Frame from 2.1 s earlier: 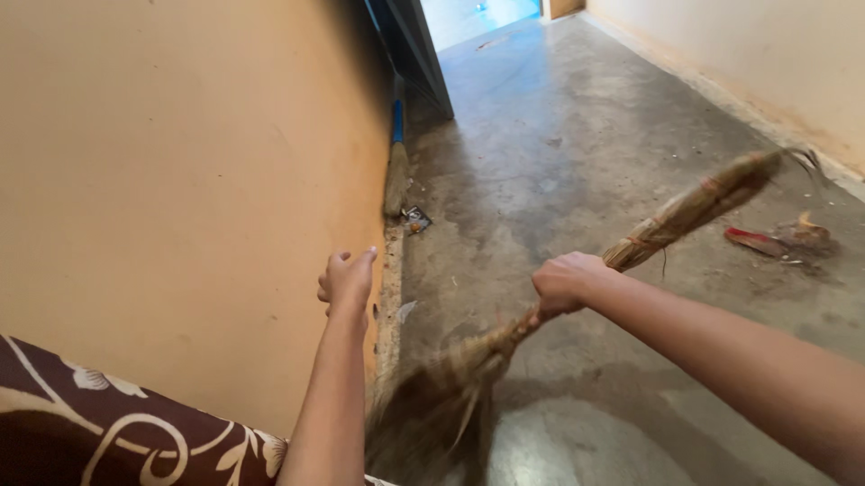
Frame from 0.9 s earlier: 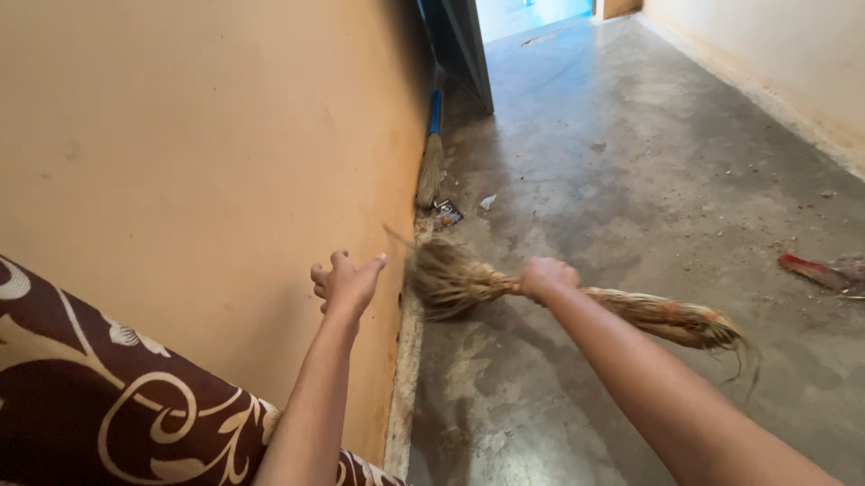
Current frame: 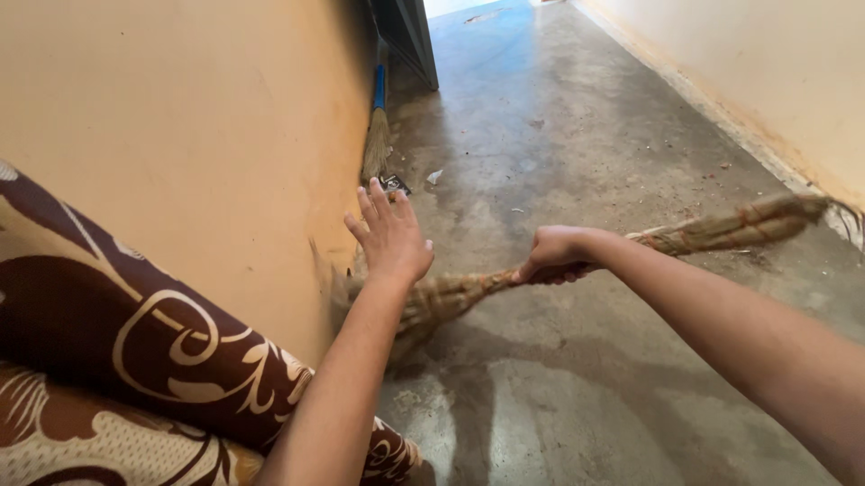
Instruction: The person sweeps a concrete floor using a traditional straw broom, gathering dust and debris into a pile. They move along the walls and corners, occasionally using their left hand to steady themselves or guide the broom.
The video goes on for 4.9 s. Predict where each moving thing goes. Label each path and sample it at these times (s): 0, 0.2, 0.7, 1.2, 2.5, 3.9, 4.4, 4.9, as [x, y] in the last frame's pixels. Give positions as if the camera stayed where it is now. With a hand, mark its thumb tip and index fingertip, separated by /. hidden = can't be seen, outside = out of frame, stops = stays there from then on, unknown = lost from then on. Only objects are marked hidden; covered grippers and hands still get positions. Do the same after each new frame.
straw broom with orange ties: [574, 259] [581, 270] [575, 263] [575, 257] [708, 227] [818, 211] [681, 278] [669, 221]
left hand: [426, 243]/[394, 190] [420, 263]/[387, 213] [402, 288]/[374, 243] [406, 279]/[388, 234] [468, 242]/[440, 205] [457, 240]/[436, 210] [474, 227]/[439, 198] [410, 256]/[367, 235]
right hand: [516, 282]/[549, 281] [525, 295]/[554, 290] [519, 294]/[549, 288] [518, 287]/[548, 279] [653, 249]/[693, 249] [747, 218]/[817, 226] [608, 304]/[655, 302] [595, 225]/[649, 235]

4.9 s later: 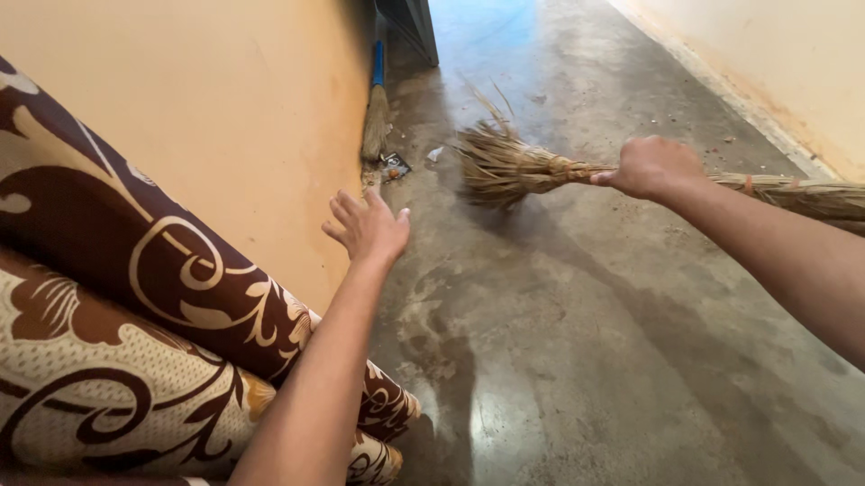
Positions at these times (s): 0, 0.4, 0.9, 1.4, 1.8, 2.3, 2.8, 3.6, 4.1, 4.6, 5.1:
straw broom with orange ties: [662, 180] [588, 216] [587, 180] [575, 171] [642, 144] [766, 133] [794, 144] [615, 113] [634, 90] [699, 87] [721, 67]
left hand: [407, 212]/[366, 191] [393, 222]/[352, 206] [369, 234]/[333, 219] [392, 219]/[356, 196] [413, 216]/[383, 186] [446, 208]/[418, 173] [497, 171]/[478, 133] [451, 74]/[452, 32] [444, 78]/[446, 46] [569, 61]/[557, 71] [651, 78]/[626, 78]
right hand: [589, 184]/[642, 195] [534, 262]/[570, 249] [508, 183]/[539, 172] [515, 206]/[551, 200] [567, 147]/[609, 154] [673, 160]/[705, 145] [730, 197]/[768, 182] [565, 125]/[597, 130] [599, 88]/[636, 104] [644, 79]/[685, 101] [665, 44]/[692, 73]

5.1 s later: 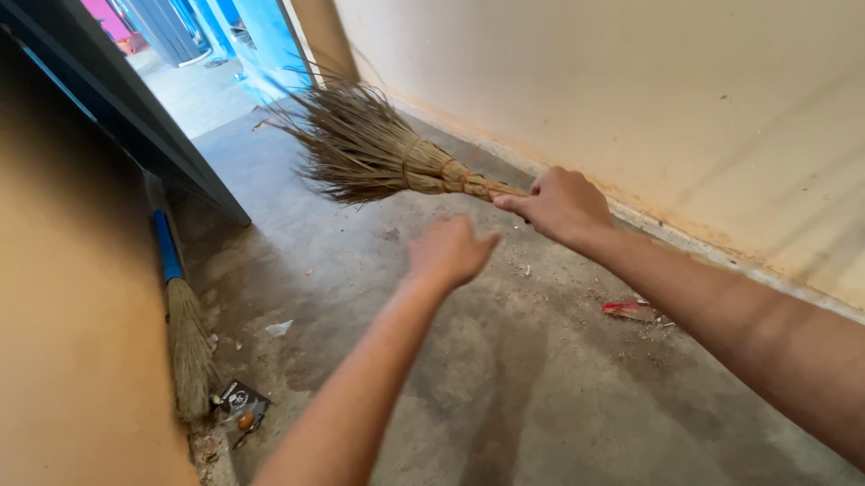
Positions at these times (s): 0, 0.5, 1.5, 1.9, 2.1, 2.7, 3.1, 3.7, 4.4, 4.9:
straw broom with orange ties: [568, 216] [598, 178] outside outside hidden hidden hidden outside outside outside
left hand: [499, 237]/[465, 235] [386, 232]/[378, 193] [735, 279]/[727, 258] outside outside outside [855, 440]/outside [829, 390]/[807, 344] [703, 284]/[682, 250] [672, 271]/[657, 248]
right hand: [498, 203]/[541, 226] [557, 176]/[592, 200] [852, 398]/outside outside unknown

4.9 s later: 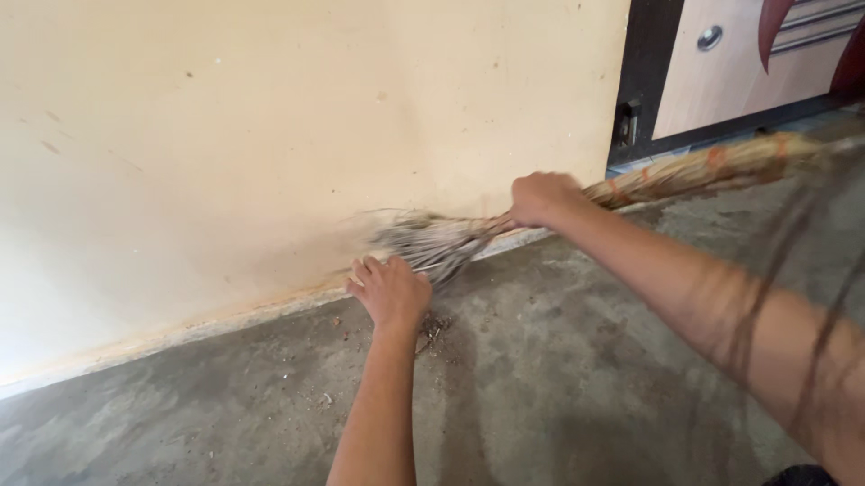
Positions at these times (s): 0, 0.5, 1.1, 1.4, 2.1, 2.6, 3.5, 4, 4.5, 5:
straw broom with orange ties: [574, 203] [568, 228] [451, 264] [366, 337] [260, 414] [350, 359] [343, 388] outside outside [316, 381]
left hand: [419, 277]/[395, 272] [434, 283]/[421, 285] [428, 248]/[436, 247] [354, 293]/[356, 304] [327, 370]/[316, 377] [404, 342]/[394, 352] [386, 380]/[375, 393] [232, 394]/[221, 398] outside [386, 340]/[375, 360]
right hand: [518, 218]/[529, 210] [524, 263]/[528, 255] [438, 247]/[462, 257] [480, 242]/[482, 233] [475, 238]/[467, 223] [484, 239]/[482, 234] [483, 233]/[481, 229] [456, 240]/[455, 235] [446, 249]/[444, 243] [477, 217]/[473, 211]

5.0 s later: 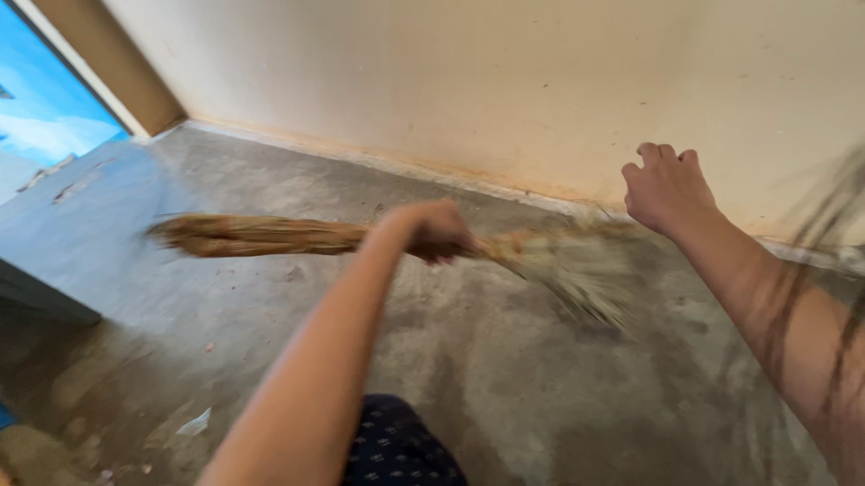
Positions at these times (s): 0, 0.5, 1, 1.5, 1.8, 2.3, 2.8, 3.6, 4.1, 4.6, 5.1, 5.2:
straw broom with orange ties: [406, 243] [439, 233] [573, 228] [455, 251] [356, 236] [387, 238] [323, 238] [232, 284] [174, 259] [372, 246] [303, 256] [283, 251]
left hand: [476, 248]/[457, 257] [488, 230]/[476, 232] [636, 236]/[620, 241] [495, 232]/[489, 246] [401, 207]/[385, 225] [433, 241]/[420, 250] [371, 212]/[365, 216] [283, 244]/[278, 248] [240, 261]/[229, 262] [412, 237]/[407, 248] [334, 214]/[322, 219] [309, 208]/[303, 212]
right hand: [640, 191]/[640, 183] [695, 229]/[693, 221] [758, 215]/[764, 210] [691, 221]/[688, 222] [619, 197]/[618, 197] [606, 202]/[605, 201] [587, 200]/[587, 202] [520, 199]/[521, 197] [495, 200]/[494, 192] [525, 176]/[519, 169] [514, 169]/[513, 171] [489, 165]/[487, 164]

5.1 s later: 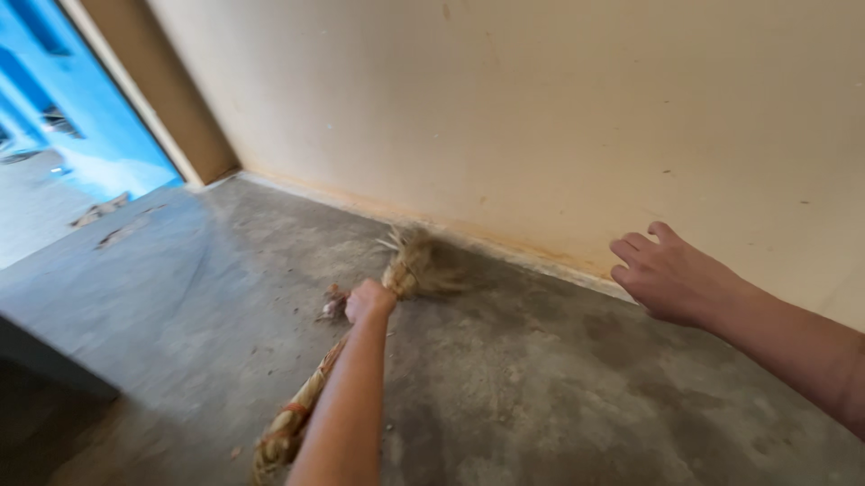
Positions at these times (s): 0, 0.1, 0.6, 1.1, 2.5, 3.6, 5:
straw broom with orange ties: [351, 337] [330, 331] [320, 367] [192, 401] outside [295, 435] outside
left hand: [390, 291]/[375, 294] [364, 283]/[355, 287] [371, 352]/[356, 362] [257, 362]/[252, 353] outside outside outside
right hand: [642, 281]/[638, 282] [607, 272]/[603, 270] [479, 268]/[480, 263] [362, 258]/[357, 249] outside [281, 457]/[284, 425] outside

